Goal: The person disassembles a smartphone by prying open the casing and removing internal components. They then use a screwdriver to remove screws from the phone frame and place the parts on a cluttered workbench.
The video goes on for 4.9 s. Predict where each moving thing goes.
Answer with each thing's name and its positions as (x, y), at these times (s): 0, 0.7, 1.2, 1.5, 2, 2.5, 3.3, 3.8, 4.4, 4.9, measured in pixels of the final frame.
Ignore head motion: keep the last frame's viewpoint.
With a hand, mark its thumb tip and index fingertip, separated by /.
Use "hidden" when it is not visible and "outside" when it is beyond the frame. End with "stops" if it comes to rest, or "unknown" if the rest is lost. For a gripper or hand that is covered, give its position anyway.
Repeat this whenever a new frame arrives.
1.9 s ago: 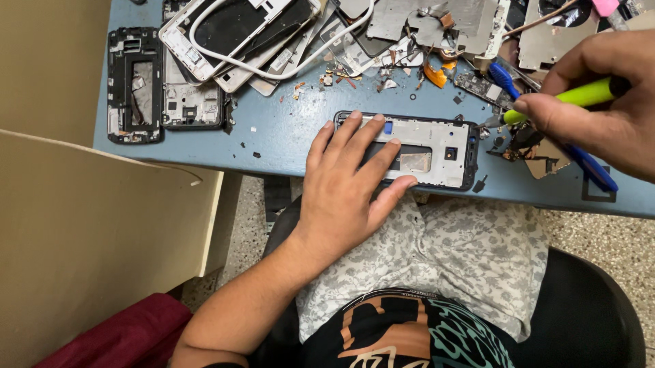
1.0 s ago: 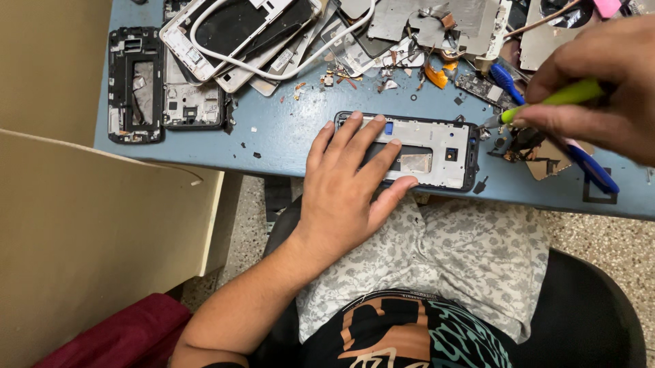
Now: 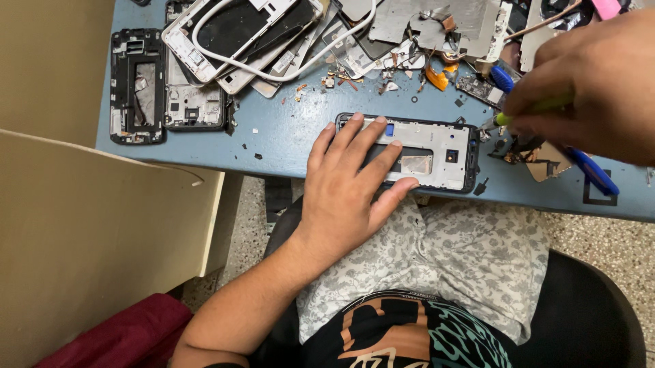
green-handled screwdriver: (542, 105) (545, 106) (555, 102) (539, 103) (540, 99) (542, 96) (540, 99) (541, 104) (537, 106) (522, 102)
right hand: (521, 129)/(517, 112) (524, 125)/(522, 107) (520, 120)/(541, 107) (519, 126)/(528, 102) (512, 128)/(519, 104) (506, 118)/(507, 69) (521, 119)/(517, 88) (526, 122)/(521, 98) (534, 122)/(536, 98) (516, 114)/(522, 71)

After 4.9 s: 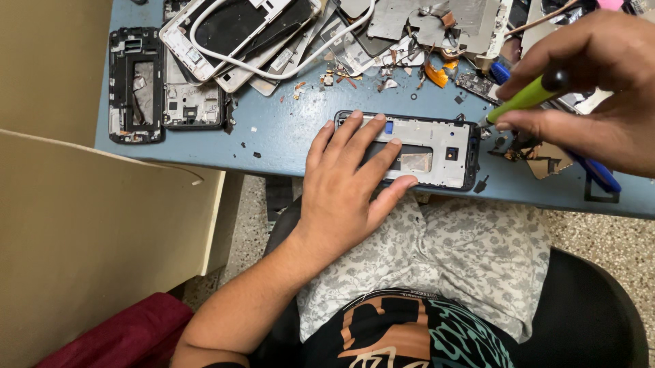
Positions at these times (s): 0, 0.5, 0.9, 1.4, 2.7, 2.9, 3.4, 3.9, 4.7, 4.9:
green-handled screwdriver: (523, 99) (541, 86) (539, 85) (542, 97) (457, 134) (452, 138) (533, 100) (556, 99) (582, 115) (586, 115)
right hand: (517, 111)/(522, 68) (515, 107)/(533, 63) (535, 95)/(534, 42) (533, 110)/(525, 82) (471, 147)/(476, 130) (466, 149)/(472, 131) (525, 102)/(556, 61) (535, 107)/(559, 70) (554, 118)/(599, 31) (556, 116)/(598, 33)

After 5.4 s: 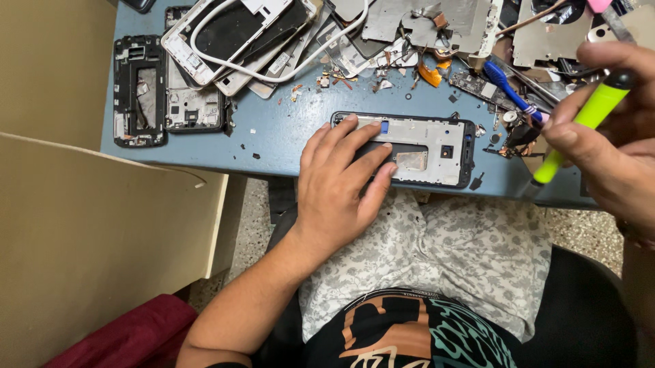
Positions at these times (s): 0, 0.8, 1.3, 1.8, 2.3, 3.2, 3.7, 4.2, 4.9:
green-handled screwdriver: (580, 127) (603, 167) (601, 162) (587, 173) (574, 163) (565, 161) (563, 140) (552, 143) (534, 149)
left hand: (390, 170)/(386, 148) (394, 172)/(387, 147) (404, 177)/(387, 147) stops
right hand: (555, 126)/(581, 64) outside/(608, 152) (575, 161)/(604, 162) (541, 163)/(544, 156) (523, 161)/(535, 151) (524, 162)/(545, 143) (548, 141)/(557, 124) (534, 146)/(556, 119) (511, 163)/(517, 145)

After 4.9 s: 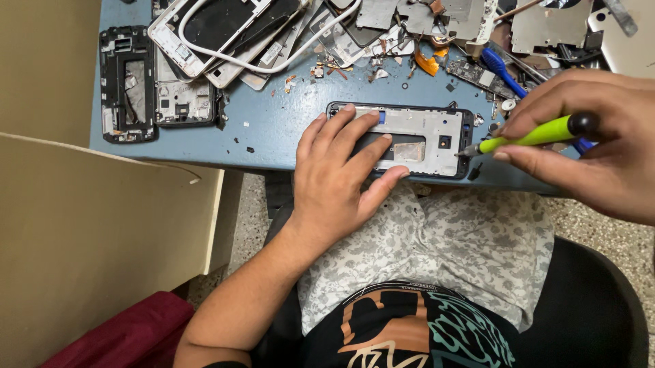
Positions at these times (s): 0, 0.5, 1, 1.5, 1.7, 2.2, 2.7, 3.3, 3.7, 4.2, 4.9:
green-handled screwdriver: (532, 138) (527, 124) (516, 133) (520, 132) (485, 146) (480, 149) (511, 138) (513, 138) (471, 147) (465, 149) (519, 131)
right hand: (509, 153)/(515, 135) (493, 155)/(524, 127) (503, 160)/(514, 139) (496, 160)/(516, 136) (496, 155)/(513, 147) (504, 159)/(525, 150) (497, 155)/(523, 142) (502, 151)/(522, 133) (509, 146)/(493, 136) (496, 153)/(482, 138) (510, 156)/(505, 130)

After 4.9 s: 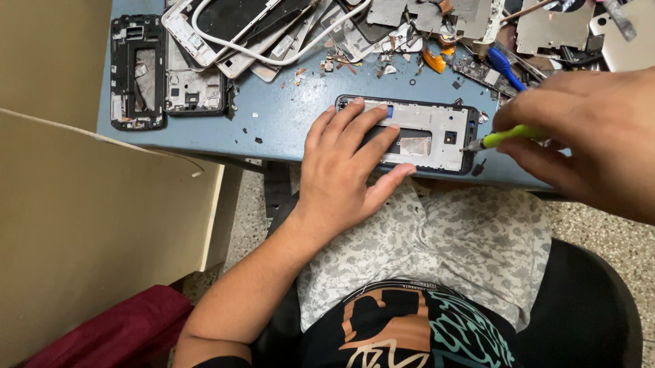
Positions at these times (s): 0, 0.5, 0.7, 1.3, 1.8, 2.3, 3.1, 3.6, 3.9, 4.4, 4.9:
green-handled screwdriver: (520, 132) (526, 138) (515, 139) (483, 136) (512, 135) (569, 140) (584, 155) (553, 163) (549, 163) (547, 159) (549, 149)
left hand: (410, 167)/(393, 129) (411, 167)/(391, 126) (410, 166)/(393, 123) (395, 152)/(395, 140) (391, 150)/(387, 132) (349, 149)/(361, 108) (309, 124)/(313, 97) (339, 113)/(334, 93) (337, 111)/(335, 98) (311, 102)/(307, 95) (301, 120)/(307, 101)
right hand: (511, 156)/(506, 131) (516, 156)/(513, 135) (503, 160)/(502, 136) (470, 157)/(469, 128) (512, 154)/(519, 134) (587, 135)/(587, 137) (633, 137)/(586, 152) (592, 141)/(554, 161) (584, 139)/(549, 159) (584, 135)/(547, 154) (574, 142)/(562, 143)

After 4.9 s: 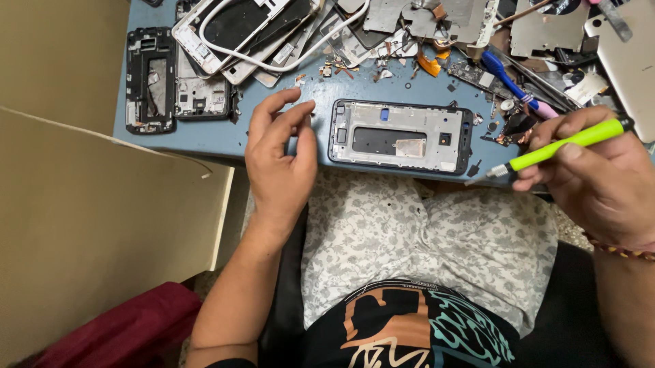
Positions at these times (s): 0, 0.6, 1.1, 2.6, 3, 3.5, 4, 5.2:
green-handled screwdriver: (553, 150) (562, 146) (568, 150) (509, 121) (411, 89) (347, 61) (373, 37) (391, 115)
left hand: (304, 123)/(309, 105) (324, 125)/(318, 117) (368, 157)/(365, 145) (338, 133)/(335, 122) (326, 131)/(325, 118) (331, 135)/(332, 122) (329, 126)/(323, 112) (340, 134)/(336, 130)
right hand: (577, 143)/(566, 145) (590, 136)/(582, 140) (605, 134)/(580, 145) (465, 134)/(469, 120) (398, 105)/(397, 90) (339, 77)/(337, 58) (349, 61)/(354, 63) (367, 131)/(360, 117)

